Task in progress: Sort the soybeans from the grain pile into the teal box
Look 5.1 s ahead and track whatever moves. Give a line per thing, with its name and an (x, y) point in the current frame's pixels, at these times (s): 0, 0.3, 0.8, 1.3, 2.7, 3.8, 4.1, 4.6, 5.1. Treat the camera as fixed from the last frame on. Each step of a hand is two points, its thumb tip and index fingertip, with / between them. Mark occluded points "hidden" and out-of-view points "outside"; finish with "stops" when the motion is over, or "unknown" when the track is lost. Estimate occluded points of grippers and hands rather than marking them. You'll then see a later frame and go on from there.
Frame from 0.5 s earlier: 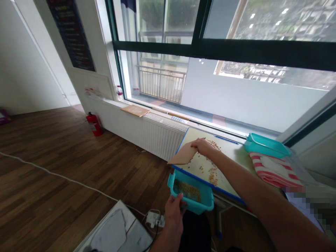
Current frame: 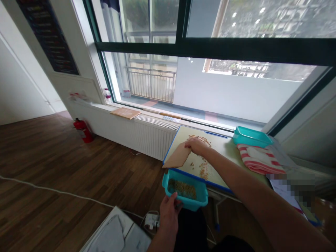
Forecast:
teal plastic box with soybeans: (185, 190) (186, 191) (185, 191) (191, 197) (202, 204) (205, 205) (205, 204) (201, 203) (195, 197)
brown cardboard scraper: (177, 157) (180, 160) (185, 165) (189, 171) (198, 183) (200, 191) (212, 170) (266, 198) (189, 162)
loose soybeans: (203, 169) (203, 169) (203, 169) (204, 173) hidden hidden (207, 175) stops
left hand: (177, 192)/(174, 196) (178, 192)/(174, 196) (178, 192)/(174, 195) (183, 197)/(179, 200) (191, 205)/(187, 208) (194, 205)/(189, 206) (194, 205)/(190, 207) (190, 203)/(186, 205) (185, 199)/(182, 201)

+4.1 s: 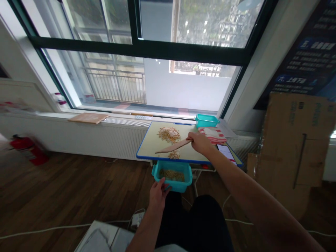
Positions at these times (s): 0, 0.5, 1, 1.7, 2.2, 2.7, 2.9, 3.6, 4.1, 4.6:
teal plastic box with soybeans: (173, 175) (170, 176) (165, 173) (164, 173) (166, 174) (167, 174) (167, 174) (171, 175) (172, 175) (170, 173)
brown cardboard scraper: (174, 147) (207, 154) (155, 145) (154, 156) (158, 162) (158, 167) (159, 167) (158, 169) (158, 169) (141, 144)
left hand: (165, 179)/(162, 182) (161, 179)/(159, 182) (157, 177)/(155, 180) (157, 177)/(154, 181) (157, 177)/(154, 180) (159, 178)/(155, 181) (159, 178)/(156, 180) (163, 179)/(160, 180) (166, 176)/(162, 178) (163, 175)/(161, 180)
right hand: (194, 141)/(190, 141) (221, 170)/(225, 168) (174, 143)/(167, 141) (169, 144)/(162, 147) (174, 150)/(167, 152) (175, 155)/(169, 156) (175, 156)/(169, 157) (176, 158)/(169, 159) (176, 158)/(169, 160) (162, 143)/(153, 141)

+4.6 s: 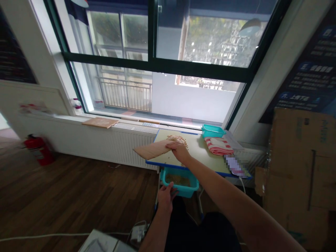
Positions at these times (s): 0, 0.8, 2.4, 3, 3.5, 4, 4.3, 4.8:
teal plastic box with soybeans: (180, 181) (179, 181) (179, 180) (184, 192) (183, 185) (184, 185) (186, 185) (183, 181)
brown cardboard scraper: (153, 149) (166, 168) (208, 151) (204, 159) (204, 159) (206, 159) (214, 164) (214, 153)
left hand: (173, 182)/(170, 187) (172, 182)/(169, 186) (173, 184)/(169, 183) (173, 191)/(171, 192) (174, 185)/(171, 186) (175, 184)/(173, 184) stops
right hand: (173, 149)/(164, 147) (182, 156)/(174, 158) (218, 154)/(216, 150) (215, 162)/(213, 154) (215, 163)/(214, 155) (217, 161)/(214, 157) (227, 166)/(224, 162) (223, 153)/(221, 148)

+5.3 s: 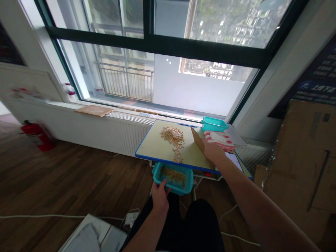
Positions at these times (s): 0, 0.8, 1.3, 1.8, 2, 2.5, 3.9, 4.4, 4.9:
brown cardboard scraper: (202, 146) (192, 150) (190, 154) (186, 158) (184, 159) (181, 160) hidden (157, 156) (159, 156)
loose soybeans: (177, 155) (177, 155) (177, 155) (176, 156) (174, 156) (171, 158) (172, 155) stops
left hand: (166, 179)/(162, 179) (166, 177)/(162, 177) (164, 176)/(161, 176) (165, 177)/(162, 176) (164, 176)/(161, 176) (164, 175)/(160, 174) (160, 175)/(156, 174) (162, 176)/(159, 176) (165, 177)/(161, 178)
right hand: (205, 147)/(203, 139) (199, 153)/(195, 142) (198, 157)/(193, 145) (193, 163)/(191, 148) (192, 165)/(189, 150) (191, 167)/(188, 152) unknown

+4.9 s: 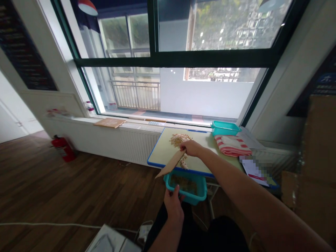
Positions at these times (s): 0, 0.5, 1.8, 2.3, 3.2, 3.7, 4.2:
brown cardboard scraper: (171, 164) (172, 166) (178, 177) (182, 182) (224, 161) (217, 165) (210, 168)
loose soybeans: (183, 162) (183, 163) hidden hidden (196, 167) stops
left hand: (178, 186)/(174, 187) (176, 184)/(172, 185) (182, 186)/(177, 185) (185, 188)/(181, 188) (182, 187)/(179, 189) stops
right hand: (187, 151)/(182, 152) (188, 152)/(184, 153) (196, 163)/(192, 163) (202, 167)/(197, 167) (230, 157)/(231, 156) unknown

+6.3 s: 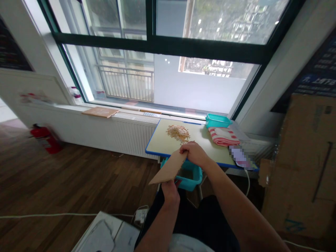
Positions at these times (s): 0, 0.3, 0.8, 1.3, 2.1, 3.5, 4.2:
teal plastic box with soybeans: (185, 175) (182, 176) (181, 171) (180, 171) (178, 170) stops
brown cardboard scraper: (170, 168) (172, 167) (204, 138) (210, 144) (218, 151) (184, 145) (186, 151)
left hand: (174, 172)/(170, 171) (173, 175)/(169, 174) (174, 173)/(171, 171) (173, 176)/(170, 173) (170, 175)/(166, 173) (168, 170)/(165, 169) (167, 170)/(165, 169)
right hand: (187, 153)/(181, 154) (193, 158)/(185, 157) (219, 149)/(217, 144) (218, 145)/(219, 144) (228, 152)/(225, 151) (199, 147)/(193, 145) (203, 151)/(195, 149)

